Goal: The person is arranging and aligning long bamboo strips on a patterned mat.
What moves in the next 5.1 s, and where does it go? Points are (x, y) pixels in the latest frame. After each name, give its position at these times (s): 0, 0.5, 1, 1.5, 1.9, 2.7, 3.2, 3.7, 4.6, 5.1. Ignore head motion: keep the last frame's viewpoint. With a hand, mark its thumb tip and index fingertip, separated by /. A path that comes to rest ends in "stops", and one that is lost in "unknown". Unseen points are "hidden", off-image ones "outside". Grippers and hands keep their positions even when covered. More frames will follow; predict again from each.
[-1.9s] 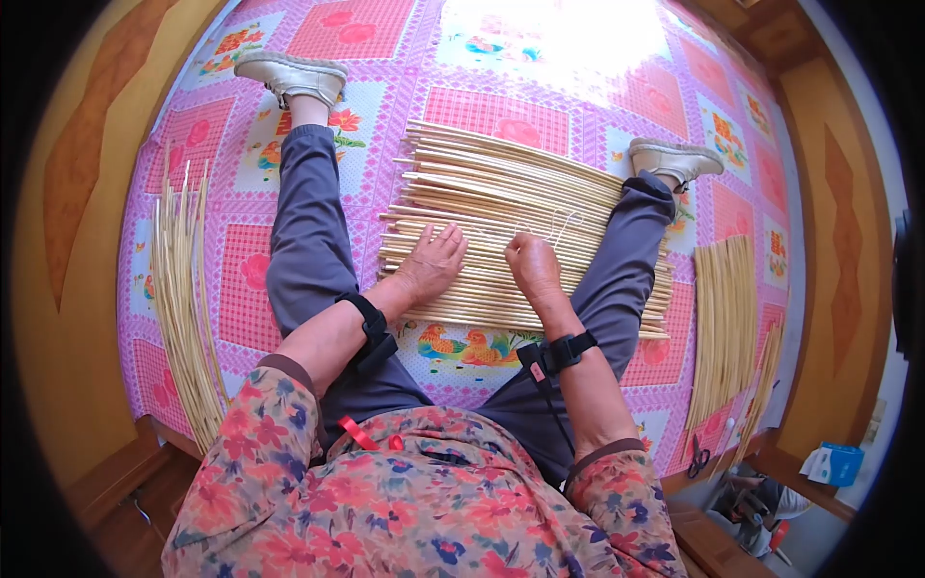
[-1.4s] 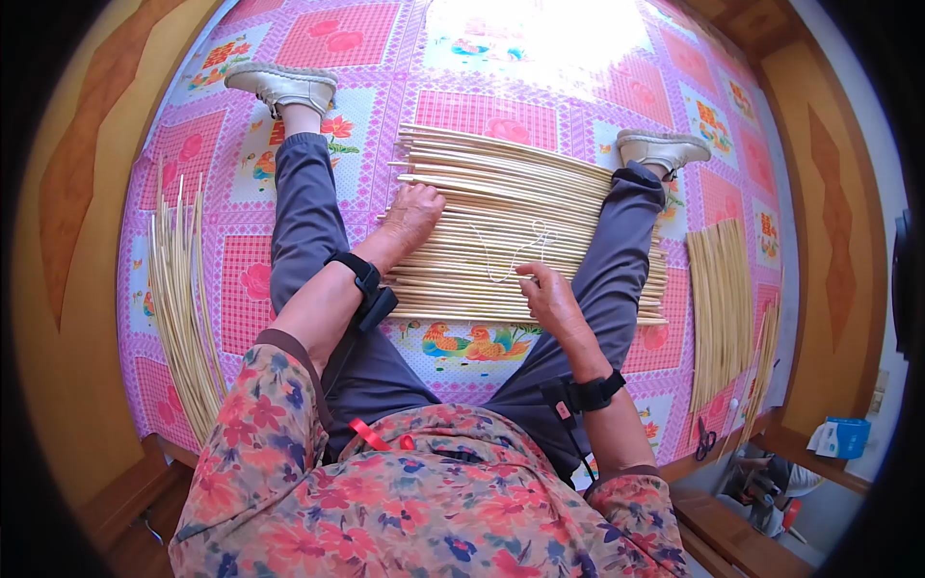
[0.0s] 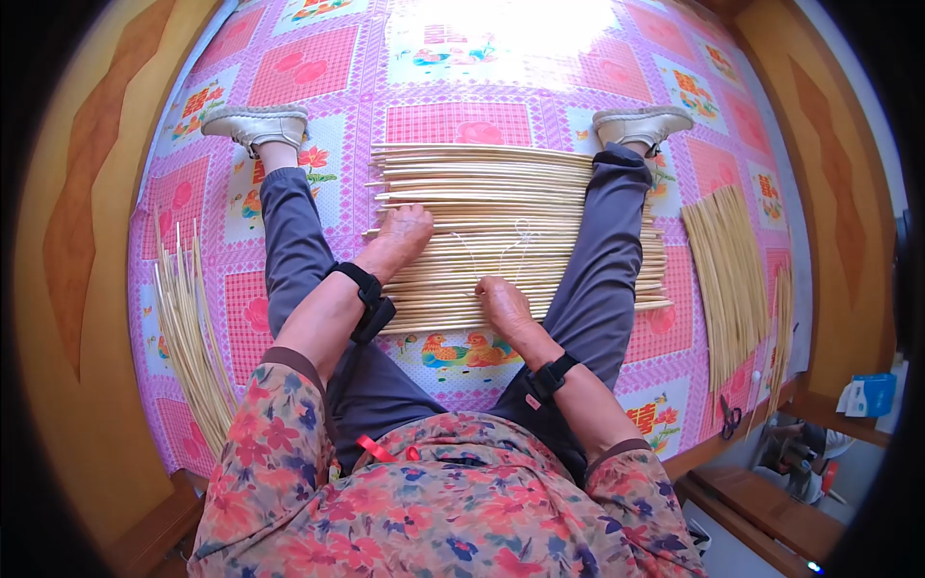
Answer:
bamboo strip panel: (509, 236) (508, 236) (500, 233) (500, 235) (500, 234) (499, 235) (498, 233) (499, 231) (495, 230) (493, 226)
white thread with needle: (503, 259) (501, 258) (523, 249) (520, 253) (521, 252) (521, 252) (521, 250) stops
right hand: (484, 289)/(482, 287) (481, 282)/(483, 283) (463, 239)/(463, 240) (456, 243)/(456, 235) (456, 246)/(455, 236) (456, 246)/(455, 236) (456, 241)/(456, 238) (456, 237)/(456, 238) (453, 220)/(449, 239) (455, 216)/(452, 231)

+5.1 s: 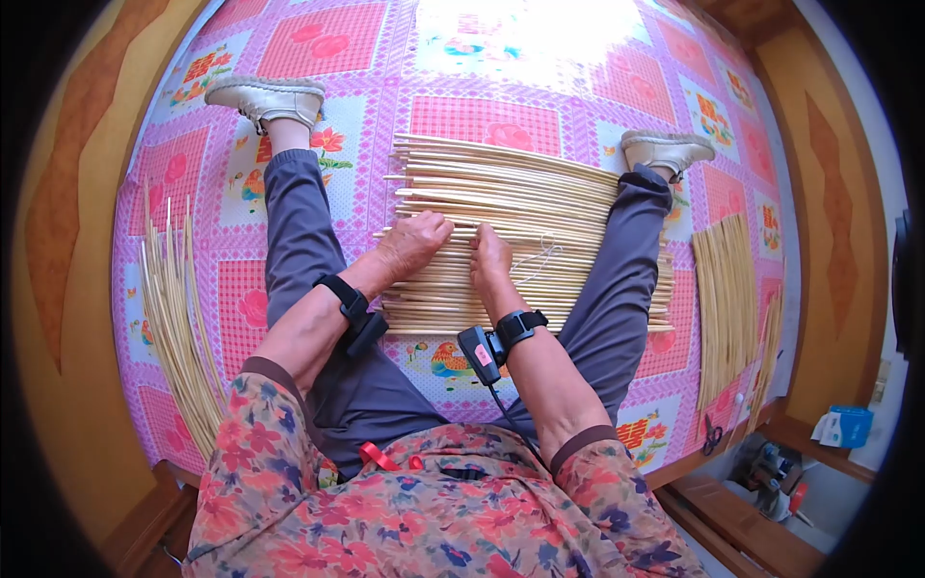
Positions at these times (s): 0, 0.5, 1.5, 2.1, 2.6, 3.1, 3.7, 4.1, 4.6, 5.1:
bamboo strip panel: (520, 238) (518, 238) (512, 233) (512, 238) (514, 233) (512, 234) (514, 235) (514, 237) (514, 236) (541, 269)
white thread with needle: (543, 257) (540, 257) (509, 271) (496, 255) (491, 229) (556, 204) (514, 209) (505, 209) (519, 211) (600, 247)
left hand: (438, 236)/(444, 225) (439, 237)/(443, 228) (440, 237)/(440, 229) (436, 235)/(439, 228) (439, 232)/(441, 226) (439, 231)/(441, 225) (441, 236)/(446, 214) (454, 244)/(463, 219) (475, 275)/(473, 234) (482, 281)/(483, 238)
right hand: (478, 222)/(473, 236) (477, 222)/(477, 228) (471, 213)/(474, 218) (600, 86)/(596, 97) (513, 194)/(513, 189) (480, 212)/(485, 209) (504, 168)/(509, 174) (501, 165)/(503, 173) (545, 188)/(546, 172) (646, 270)/(638, 246)

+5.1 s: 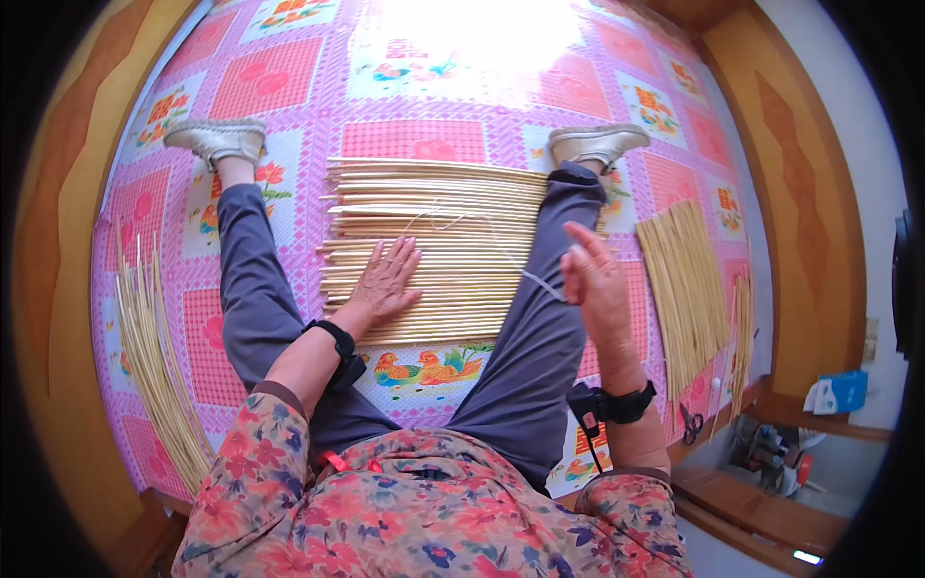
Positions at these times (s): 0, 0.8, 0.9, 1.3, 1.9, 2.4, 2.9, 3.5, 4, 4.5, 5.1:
white thread with needle: (497, 243) (458, 294) (450, 287) (467, 297) (471, 294) (461, 303) (458, 298) (458, 293) (460, 299) (452, 305) (457, 297)
left hand: (408, 296)/(405, 256) (426, 323)/(420, 281) unknown
right hand: (547, 257)/(539, 236) (503, 382)/(490, 360) (496, 376)/(483, 355) (501, 358)/(492, 338) (503, 346)/(490, 325) (499, 334)/(487, 322) (476, 337)/(465, 326) (470, 336)/(460, 330) (503, 336)/(493, 328) (500, 358)/(500, 353) (449, 384)/(447, 380)

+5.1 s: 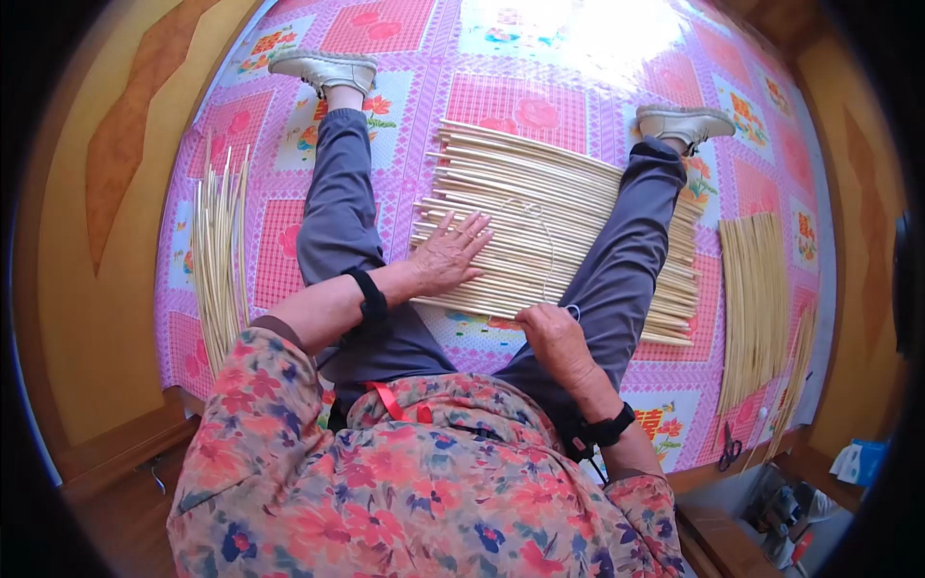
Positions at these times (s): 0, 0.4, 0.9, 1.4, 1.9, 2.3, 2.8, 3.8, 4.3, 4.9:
left hand: (478, 266)/(489, 227) (488, 249)/(490, 209) (503, 202)/(507, 170) (498, 200)/(503, 164) (483, 186)/(486, 152) (473, 198)/(469, 160) (473, 192)/(465, 154) (479, 160)/(484, 134) (429, 311)/(431, 299) (437, 310)/(443, 293)
right hand: (525, 321)/(524, 316) (519, 325)/(515, 322) (664, 276)/(665, 259) (657, 282)/(679, 267) (672, 262)/(689, 244) (665, 236)/(677, 217) (668, 236)/(679, 216) (691, 220)/(693, 210) (544, 290)/(544, 290) (528, 314)/(531, 314)

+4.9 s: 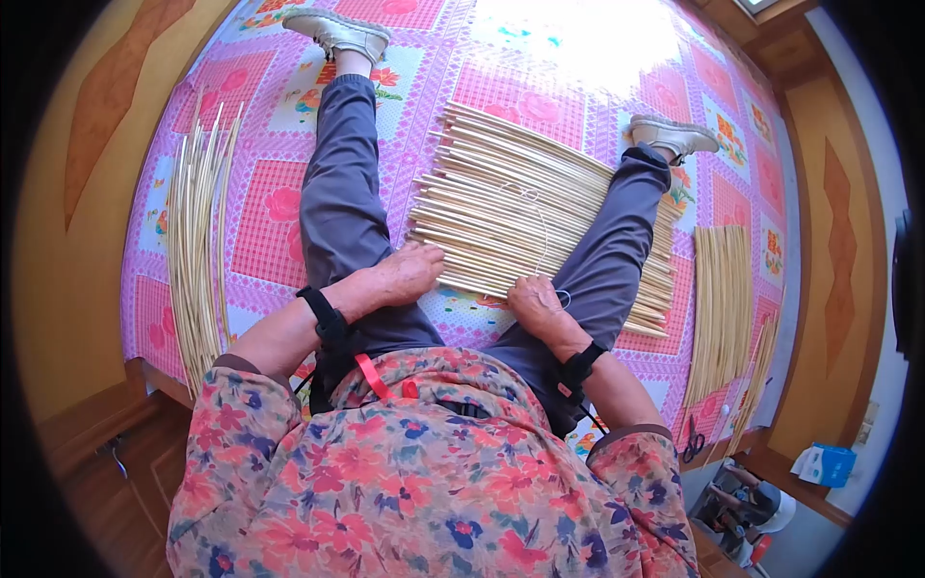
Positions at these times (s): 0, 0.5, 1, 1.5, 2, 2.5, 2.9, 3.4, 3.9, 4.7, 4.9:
white thread with needle: (546, 231) (542, 237) (543, 238) (572, 230) (660, 236) (694, 261) (700, 278) (707, 290) (624, 262) (644, 234) (640, 206)
left hand: (431, 285)/(437, 268) (468, 240)/(478, 205) (468, 239)/(478, 205) (463, 283)/(480, 248) unknown
right hand: (517, 295)/(519, 296) (513, 302)/(513, 305) (493, 303)/(495, 304) (711, 232)/(706, 229) (880, 292)/(873, 287) unknown

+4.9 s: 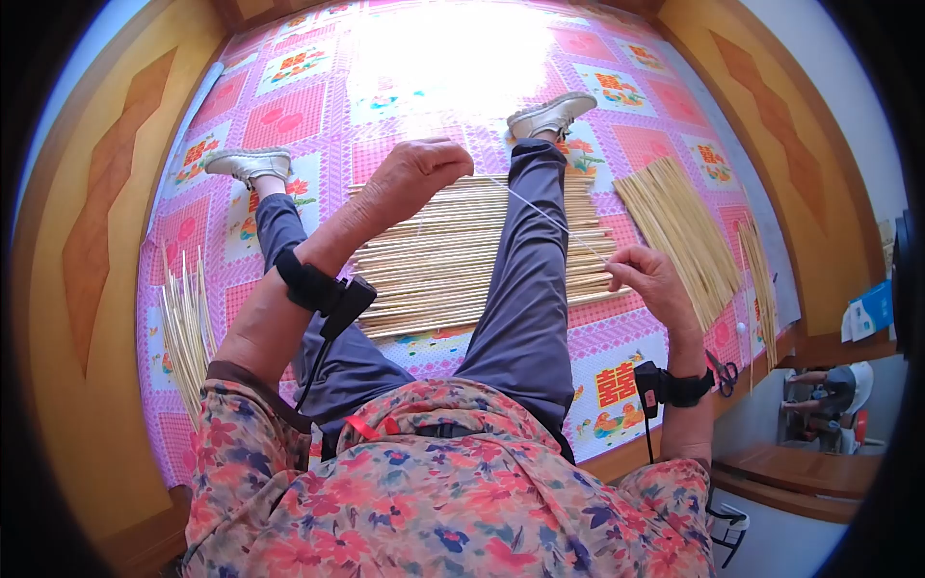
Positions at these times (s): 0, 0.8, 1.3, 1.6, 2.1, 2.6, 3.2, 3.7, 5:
white thread with needle: (509, 189) (527, 210) (457, 315) (443, 297) (466, 321) (466, 322) (465, 322) (462, 320) (507, 293)
left hand: (465, 168)/(465, 165) (444, 220)/(445, 219) (410, 257)/(410, 258) (387, 238)/(385, 237) (393, 240)/(392, 240) stops
right hand: (612, 267)/(610, 270) (698, 206)/(690, 200) (548, 182)/(524, 178) (449, 236)/(441, 238) (432, 254)/(431, 258) (432, 251)/(432, 253) (428, 252)/(430, 255) (427, 251)/(428, 254) (421, 253)/(422, 250)

